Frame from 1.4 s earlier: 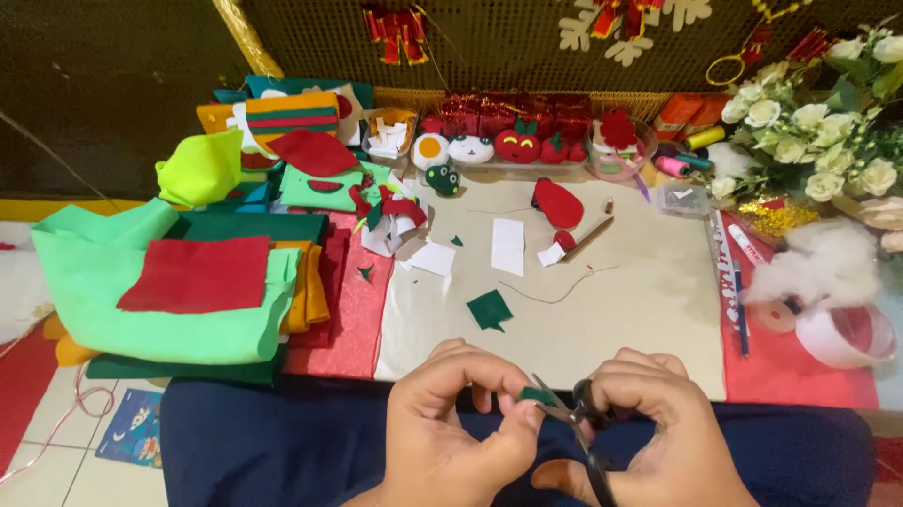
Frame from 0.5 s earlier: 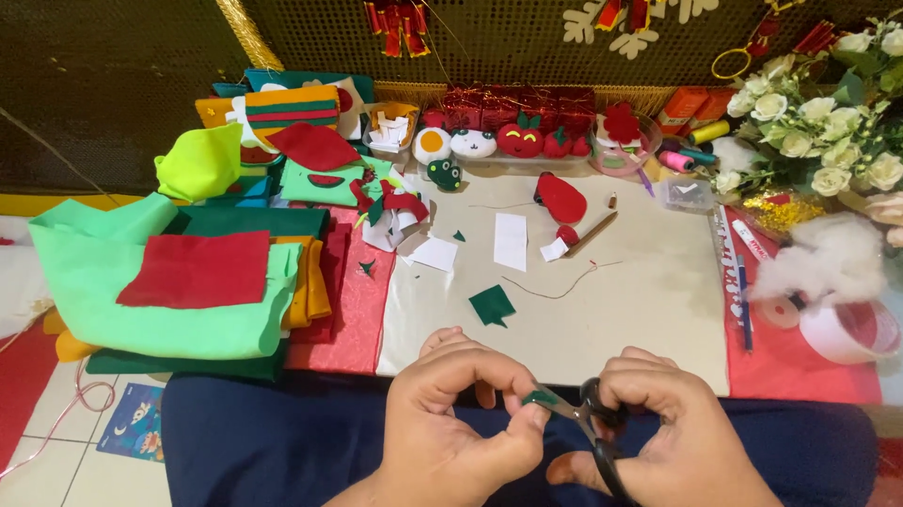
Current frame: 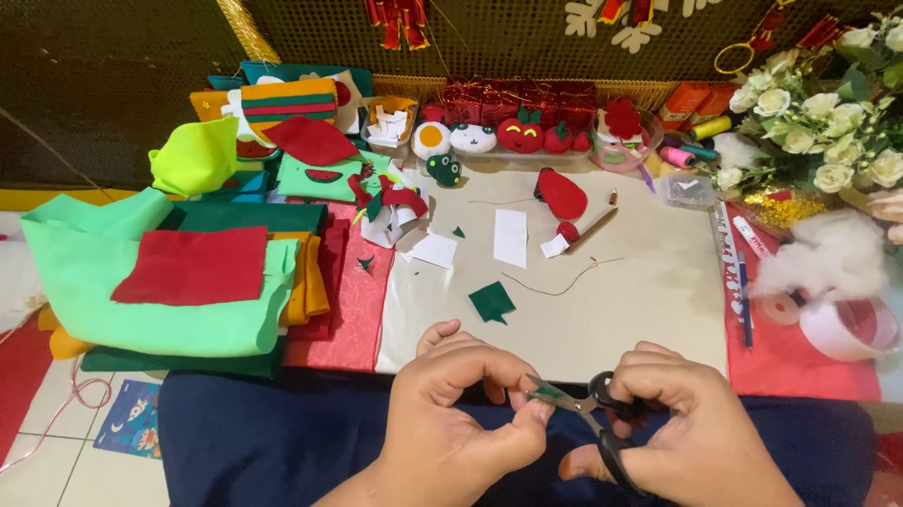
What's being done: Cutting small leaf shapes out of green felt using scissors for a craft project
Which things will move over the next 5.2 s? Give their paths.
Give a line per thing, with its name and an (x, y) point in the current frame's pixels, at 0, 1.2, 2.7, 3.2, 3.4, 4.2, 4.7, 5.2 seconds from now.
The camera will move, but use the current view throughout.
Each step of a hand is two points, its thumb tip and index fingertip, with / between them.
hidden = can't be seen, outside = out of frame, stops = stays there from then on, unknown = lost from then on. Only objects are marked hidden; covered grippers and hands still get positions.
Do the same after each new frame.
black-handled scissors: (587, 408) (613, 351) (560, 234) stops
green felt four-leaf cutout: (545, 393) (545, 350) (520, 294) (508, 288) (508, 296) (499, 302) (500, 302) (509, 305)
jagged green felt scraps: hidden hidden (494, 299) (491, 311) (490, 316) (487, 336) (487, 336) hidden
left hand: (543, 410)/(524, 405) (543, 355)/(543, 336) (474, 292)/(484, 283) (496, 302)/(490, 306) (494, 306)/(476, 309) (485, 310)/(471, 290) (498, 317)/(483, 294) (503, 316)/(493, 284)
right hand: (556, 468)/(630, 439) (557, 382)/(563, 357) (530, 318)/(534, 312) (517, 327)/(527, 310) (521, 324)/(544, 313) (518, 323)/(534, 308) (521, 316)/(535, 307) (522, 323)/(537, 281)

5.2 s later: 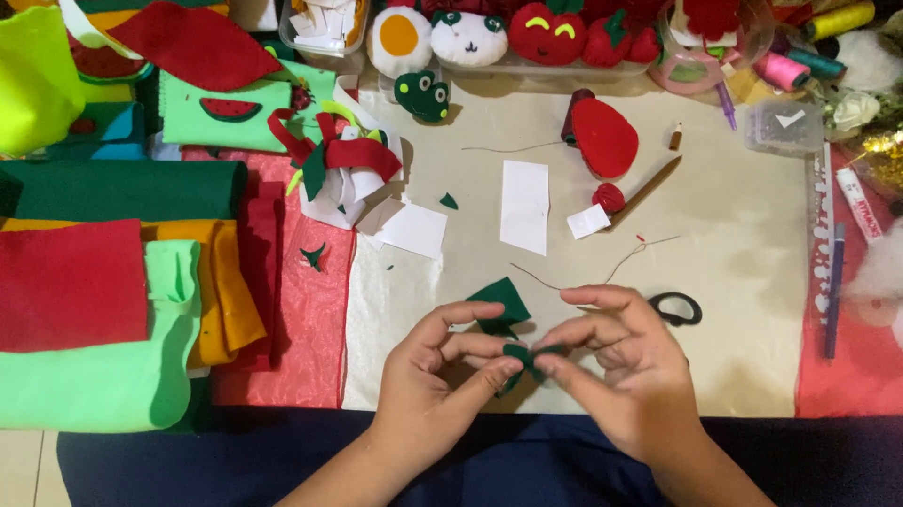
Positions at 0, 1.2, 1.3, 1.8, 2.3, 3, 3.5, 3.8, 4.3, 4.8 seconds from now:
green felt four-leaf cutout: (525, 359) (549, 328) (549, 328) (549, 328) (502, 339) (481, 317) (479, 329) (471, 342) (485, 336) (484, 318)
small red felt ball: (608, 199) (608, 199) (608, 199) (608, 199) (608, 199) (626, 197) (495, 336) (485, 349) (486, 336) (487, 325)
left hand: (513, 368)/(499, 311) (421, 298)/(442, 290) (384, 284)/(410, 270) (516, 356)/(510, 325) (499, 345)/(492, 303) (458, 333)/(435, 276) (462, 382)/(442, 327) (475, 378)/(424, 299) (487, 361)/(458, 329) (451, 359)/(386, 261)
right hand: (538, 364)/(562, 299) (508, 354)/(503, 300) (521, 349)/(521, 289) (558, 334)/(557, 284) (520, 347)/(526, 324) (615, 215)/(641, 196) (491, 372)/(499, 332) (483, 367)/(478, 339) (519, 384)/(494, 329) (487, 343)/(492, 314)

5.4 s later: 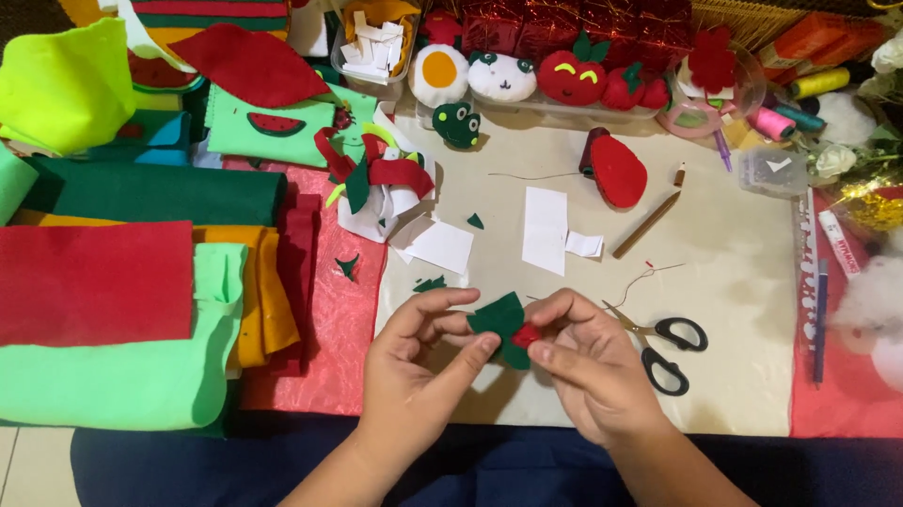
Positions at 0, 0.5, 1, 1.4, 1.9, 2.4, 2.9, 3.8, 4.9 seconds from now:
black-handled scissors: (653, 341) (653, 341) (653, 341) (653, 341) (653, 341) (653, 341) (653, 341) (662, 344) outside
green felt four-leaf cutout: (505, 345) (447, 284) (420, 267) stops
dark green felt square: (497, 314) (497, 314) (521, 321) (512, 326) (537, 335) (617, 480) outside outside outside
small red felt ball: (526, 335) (608, 217) stops
left hand: (491, 341)/(476, 298) (439, 296)/(441, 276) (495, 338)/(488, 290) (492, 334)/(484, 292) (522, 363)/(519, 337) outside/(658, 449) outside outside outside
right hand: (534, 347)/(538, 326) (534, 321)/(541, 291) (513, 336)/(534, 315) (514, 342)/(532, 315) (571, 363)/(584, 321) outside outside (671, 381)/(684, 337) outside

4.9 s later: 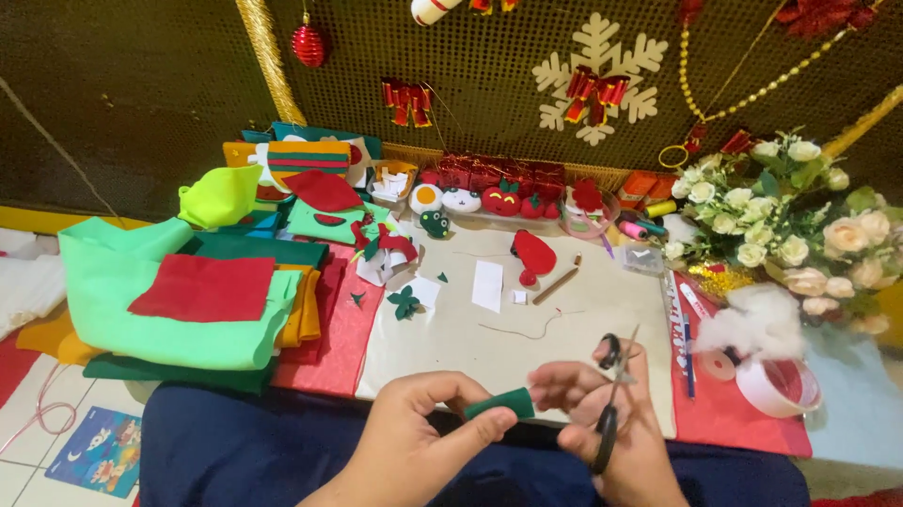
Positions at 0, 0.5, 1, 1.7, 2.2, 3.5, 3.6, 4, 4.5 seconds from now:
black-handled scissors: (614, 392) (596, 405) (603, 406) (627, 403) (591, 410) (619, 431) (594, 412) (579, 406) (597, 437)
dark green felt square: (502, 406) (522, 422) (522, 420) (523, 406) (525, 407) (519, 417) (521, 417) (515, 417) (524, 463)
left hand: (510, 416)/(498, 429) (514, 416)/(519, 419) (519, 424)/(521, 393) (514, 421)/(529, 400) (522, 433)/(532, 398) (510, 418)/(498, 385) (513, 419)/(506, 384) (505, 418)/(506, 402) (511, 452)/(515, 442)
right hand: (565, 439)/(596, 370) (537, 423)/(590, 376) (543, 416)/(598, 377) (582, 412)/(591, 367) (532, 421)/(576, 382) (538, 437)/(603, 399) (529, 424)/(578, 386) (526, 413)/(565, 383) (541, 455)/(579, 419)

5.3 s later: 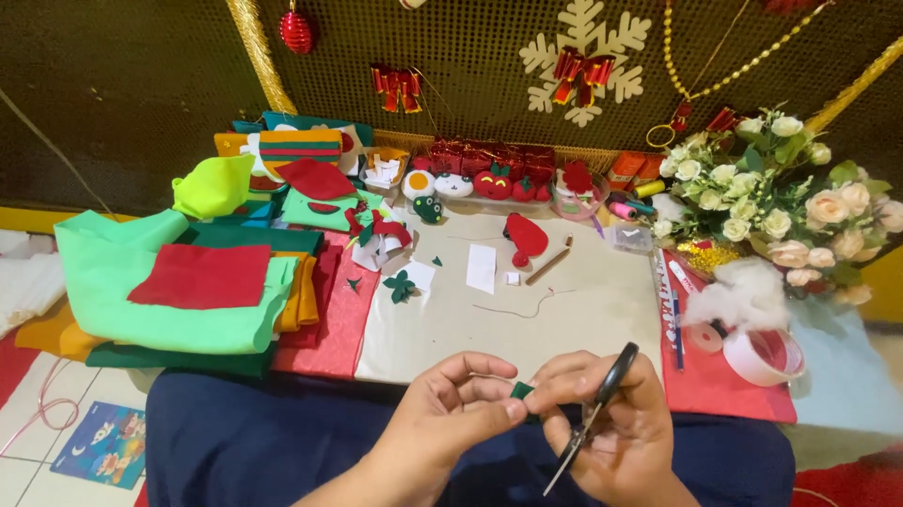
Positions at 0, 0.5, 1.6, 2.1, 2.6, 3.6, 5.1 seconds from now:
black-handled scissors: (593, 411) (601, 375) (575, 385) (580, 386) (570, 384) (498, 404) (502, 401)
dark green felt square: (522, 392) (525, 388) (527, 422) (514, 397) (494, 384) (485, 370) (485, 369)
left hand: (518, 411)/(510, 375) (514, 399)/(501, 373) (505, 432)/(520, 437) (510, 410)/(497, 410) (488, 390)/(481, 395) (479, 378)/(474, 384) (488, 376)/(479, 379)
right hand: (546, 411)/(586, 396) (532, 390)/(580, 355) (534, 431)/(542, 377) (526, 404)/(564, 367) (540, 422)/(532, 387) (467, 447)/(494, 444) (480, 436)/(492, 439)

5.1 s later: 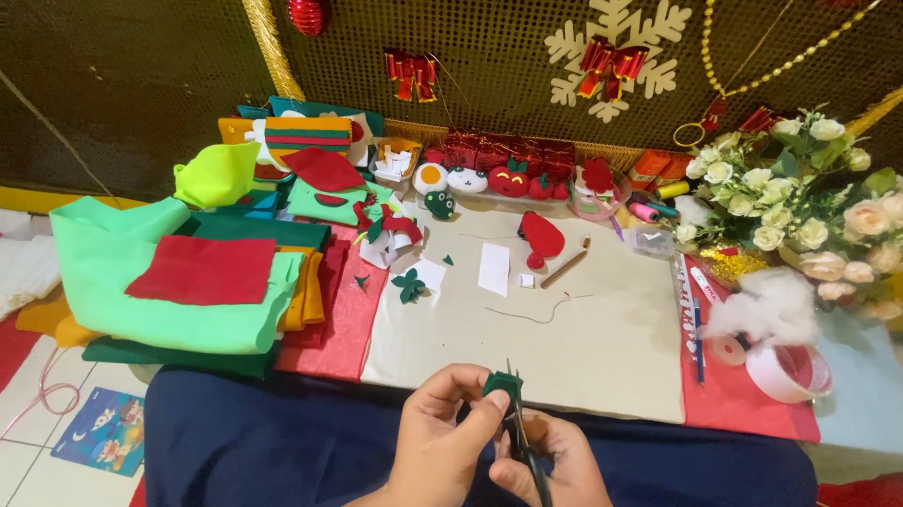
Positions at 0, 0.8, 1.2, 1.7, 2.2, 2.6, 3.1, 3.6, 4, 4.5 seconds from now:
black-handled scissors: (519, 422) (617, 408) (607, 405) (594, 409) (598, 400) (604, 394) (595, 401) (630, 438) (611, 417) (559, 474)
dark green felt square: (502, 387) (533, 431) (541, 410) (533, 394) (530, 402) (528, 403) (527, 411) (535, 429) (527, 408) (486, 393)
left hand: (505, 395)/(496, 398) (536, 456)/(522, 424) (525, 422)/(524, 393) (524, 418)/(516, 406) (511, 401)/(502, 401) (511, 402)/(504, 404) (513, 404)/(517, 387) (523, 423)/(510, 399) (521, 419)/(485, 392) (482, 381)/(454, 383)
right hand: (496, 462)/(507, 461) (551, 434)/(581, 391) (543, 430)/(577, 381) (538, 425)/(579, 394) (544, 414)/(572, 384) (551, 403)/(581, 377) (545, 406)/(580, 381) (566, 445)/(606, 416) (543, 423)/(592, 394) outside/(495, 477)

